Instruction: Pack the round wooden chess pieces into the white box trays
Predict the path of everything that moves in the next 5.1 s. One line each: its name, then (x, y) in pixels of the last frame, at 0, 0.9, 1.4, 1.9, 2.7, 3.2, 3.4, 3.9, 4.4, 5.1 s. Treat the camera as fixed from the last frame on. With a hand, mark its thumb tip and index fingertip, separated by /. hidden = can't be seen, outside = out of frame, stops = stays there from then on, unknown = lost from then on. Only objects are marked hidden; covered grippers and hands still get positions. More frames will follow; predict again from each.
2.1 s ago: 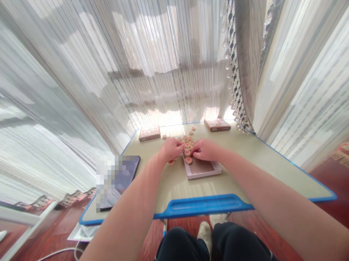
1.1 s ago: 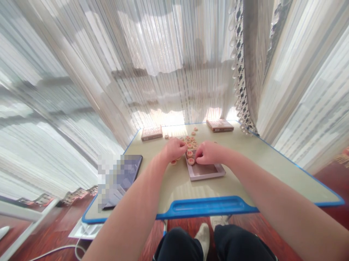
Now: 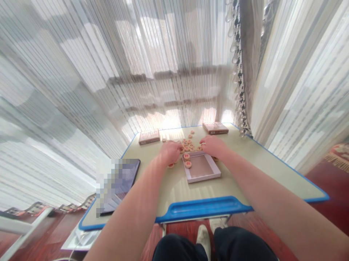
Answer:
left hand: (177, 150)/(184, 148) (174, 151)/(182, 148) (173, 151)/(181, 147) (168, 149)/(170, 143) (167, 140)/(169, 136) (146, 135)/(151, 134) (151, 135)/(156, 138) (166, 152)/(174, 151) (179, 163)/(182, 154) (180, 163)/(185, 152)
right hand: (204, 146)/(200, 145) (209, 145)/(205, 146) (208, 146)/(206, 146) (209, 144)/(212, 148) (204, 149)/(207, 151) (198, 145)/(196, 146) (198, 151)/(196, 151) (200, 167)/(196, 163) (199, 170)/(196, 164) (187, 165)/(189, 163)

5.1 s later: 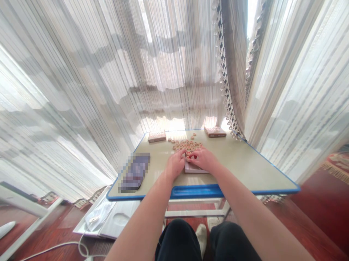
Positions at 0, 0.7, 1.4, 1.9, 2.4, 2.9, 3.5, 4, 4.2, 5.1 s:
round wooden chess piece: (195, 135) (195, 135) (195, 135) (195, 135) (195, 135) (195, 135) (194, 133) (194, 154) (196, 153) (189, 163)
left hand: (182, 158)/(187, 150) (180, 159)/(186, 150) (179, 159)/(186, 150) (178, 159)/(184, 149) (177, 157)/(177, 144) (178, 136)/(182, 133) (177, 140)/(182, 137) (177, 141)/(182, 140) stops
right hand: (188, 159)/(189, 158) (190, 160)/(192, 154) (190, 161)/(192, 154) (197, 157)/(194, 154) (201, 156)/(199, 154) (205, 145)/(203, 142) (194, 136)/(192, 136) (195, 155)/(195, 155) (196, 157)/(196, 156) (192, 162)/(190, 164)

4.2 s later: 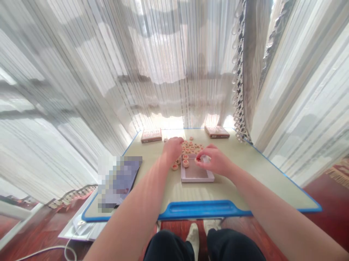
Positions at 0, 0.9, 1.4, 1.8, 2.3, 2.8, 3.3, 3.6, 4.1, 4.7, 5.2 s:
round wooden chess piece: (197, 159) (189, 170) (188, 170) stops
right hand: (198, 164)/(197, 163) (192, 170)/(189, 172) (193, 171)/(188, 170) (190, 172)/(188, 171) (189, 172)/(190, 173) (187, 174)/(186, 174) (189, 172)/(185, 172) (192, 166)/(190, 168) (192, 167)/(188, 167) (191, 171)/(189, 173) (193, 161)/(194, 163)

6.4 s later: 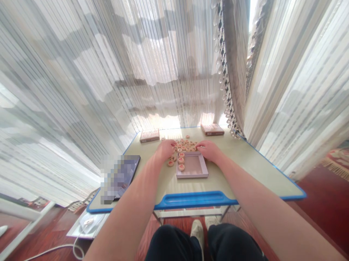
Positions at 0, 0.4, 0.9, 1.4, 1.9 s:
left hand: (169, 149)/(176, 146) (175, 148)/(181, 145) (178, 149)/(185, 150) (176, 144)/(180, 141) (167, 153)/(171, 146)

